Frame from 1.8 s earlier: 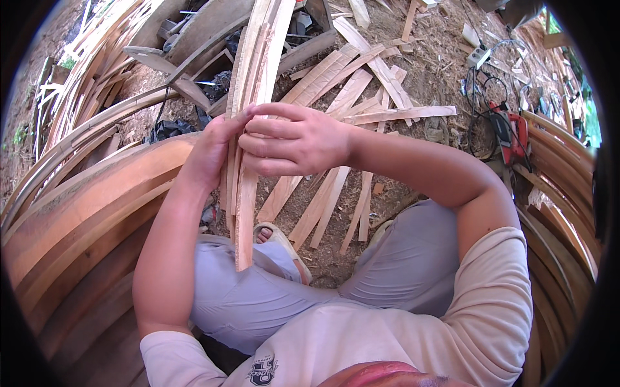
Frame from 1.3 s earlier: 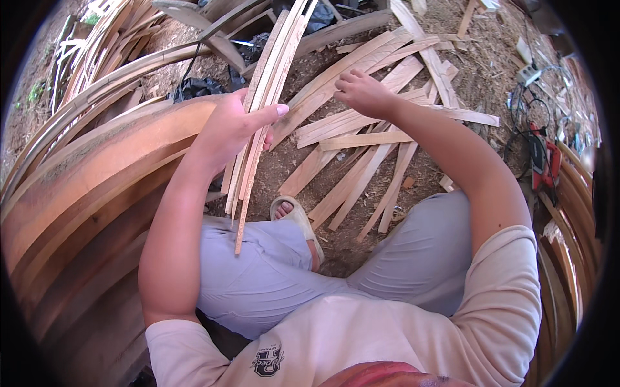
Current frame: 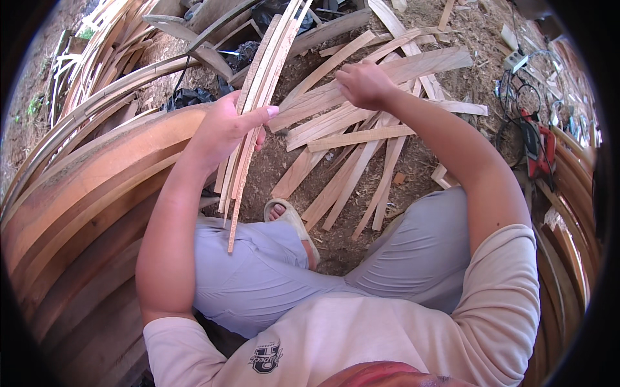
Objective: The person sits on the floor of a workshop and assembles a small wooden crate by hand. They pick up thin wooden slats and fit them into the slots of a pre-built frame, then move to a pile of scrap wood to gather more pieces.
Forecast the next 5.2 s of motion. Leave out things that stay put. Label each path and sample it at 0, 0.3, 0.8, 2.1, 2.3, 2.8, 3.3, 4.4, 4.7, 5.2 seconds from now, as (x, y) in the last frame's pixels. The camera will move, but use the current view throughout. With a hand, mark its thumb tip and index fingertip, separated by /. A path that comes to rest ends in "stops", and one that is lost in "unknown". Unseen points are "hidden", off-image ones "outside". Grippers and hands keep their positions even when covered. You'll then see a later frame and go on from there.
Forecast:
bundle of wooden slats: (255, 102) (261, 99) (268, 97) (253, 56) (244, 47) (229, 50) (240, 52) (241, 63) (248, 66) (241, 74)
wide wooden plank: (373, 82) (388, 86) (395, 90) outside outside (441, 15) hidden (400, 67) (412, 84) (412, 81)
left hand: (277, 111)/(267, 110) (282, 111)/(270, 109) (288, 110)/(275, 106) (281, 91)/(271, 67) (276, 83)/(262, 59) (257, 69)/(249, 63) (266, 71)/(256, 65) (268, 72)/(257, 69) (274, 77)/(262, 73) (263, 94)/(255, 87)
right hand: (339, 92)/(344, 81) (337, 94)/(363, 84) (338, 91)/(372, 86) (420, 8)/(432, 27) outside/(453, 15) outside/(446, 19) unknown

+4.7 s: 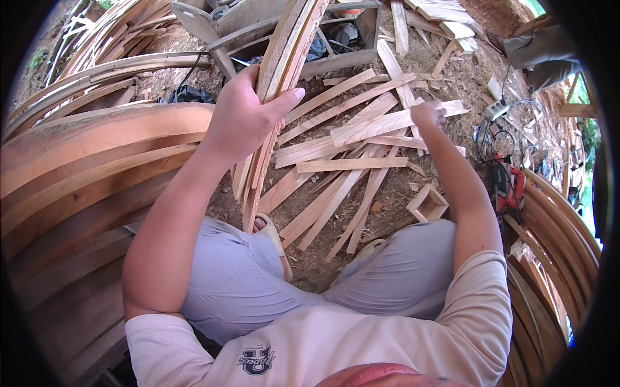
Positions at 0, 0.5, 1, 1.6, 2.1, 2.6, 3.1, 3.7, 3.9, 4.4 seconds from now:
bundle of wooden slats: (278, 77) (267, 84) (268, 92) (287, 90) (279, 101) (273, 101) (271, 98) (293, 91) (301, 100) (297, 89)
short pale wooden slat: (329, 94) (324, 95) (339, 86) (314, 89) (372, 97) (391, 114) stops
long narrow wooden slat: (351, 103) (351, 103) (351, 103) (351, 103) (351, 103) (351, 103) (351, 99) (395, 127) (527, 242) (391, 106)
left hand: (301, 93)/(285, 88) (286, 106)/(274, 98) (230, 59)/(286, 83) (252, 55)/(303, 82) (261, 59)/(298, 87) (260, 70)/(290, 94) (257, 71)/(284, 97) (305, 90)/(299, 99) (327, 129)/(305, 102) (316, 127)/(304, 103)
right hand: (417, 108)/(433, 101) (333, 108)/(321, 92) (350, 71)/(350, 71) (324, 62)/(326, 59) (378, 76)/(380, 74) (351, 109)/(349, 93) (349, 107)/(341, 101) (364, 91)/(353, 83) (343, 102)/(341, 95) (337, 87)/(340, 81)

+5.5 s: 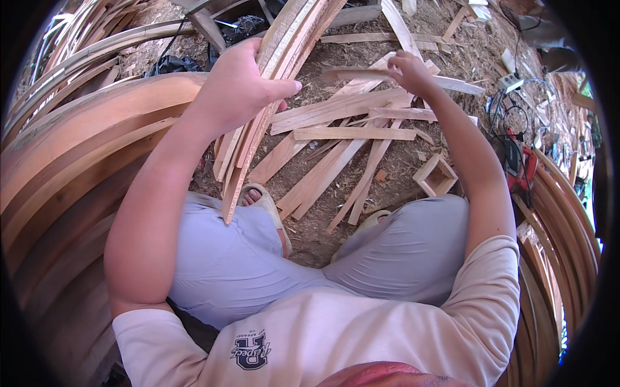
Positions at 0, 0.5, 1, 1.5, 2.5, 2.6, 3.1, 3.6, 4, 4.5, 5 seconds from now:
bundle of wooden slats: (274, 70) (271, 68) (273, 65) (264, 64) (275, 77) (276, 76) (263, 80) (264, 82) (270, 85) (262, 83) (267, 84)
wide wooden plank: (407, 77) (403, 68) (404, 75) (405, 89) (403, 88) (407, 87) (381, 45) stops
short pale wooden slat: (389, 71) (386, 57) (394, 58) (398, 77) (385, 93) (384, 94) (371, 46) (356, 47) stops
short flat wooden slat: (421, 115) (421, 115) (421, 115) (421, 115) (421, 115) (421, 115) (421, 115) (421, 121) (399, 86) (365, 64) (365, 64)
straight tan wooden slat: (355, 134) (355, 134) (355, 134) (355, 134) (355, 134) (355, 134) (355, 134) (355, 134) (355, 134) (353, 133) (343, 96)
thin dark wooden stick: hidden hidden hidden hidden hidden hidden hidden (353, 124) (353, 124) (353, 124) (357, 111)
left hand: (300, 87)/(284, 61) (298, 83)/(280, 57) (289, 92)/(275, 69) (284, 91)/(271, 65) (298, 95)/(283, 65) (300, 95)/(286, 64) (289, 98)/(274, 66) (290, 97)/(277, 68) (306, 95)/(287, 64) (293, 94)/(276, 67) (293, 98)/(276, 68)
right hand: (394, 73)/(391, 65) (400, 116)/(398, 112) (390, 62)/(387, 54) (377, 49)/(366, 33) (404, 95)/(379, 79) (402, 88)/(381, 77) (384, 43)/(370, 31) (414, 113)/(413, 112) (397, 78)/(396, 75) (383, 139)/(380, 132) (364, 109)/(360, 86)

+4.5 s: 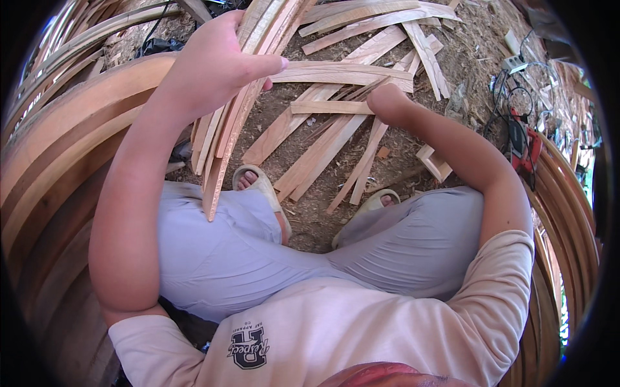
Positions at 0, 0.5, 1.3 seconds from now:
straight tan wooden slat: (354, 107) (342, 68) (345, 24)
broad pinkish wooden slat: (339, 73) (343, 77) (320, 28)
thin dark wooden stick: (358, 92) (361, 80) (363, 69)
right hand: (384, 115)/(381, 107) (364, 83)/(358, 60) (375, 97)/(363, 96)

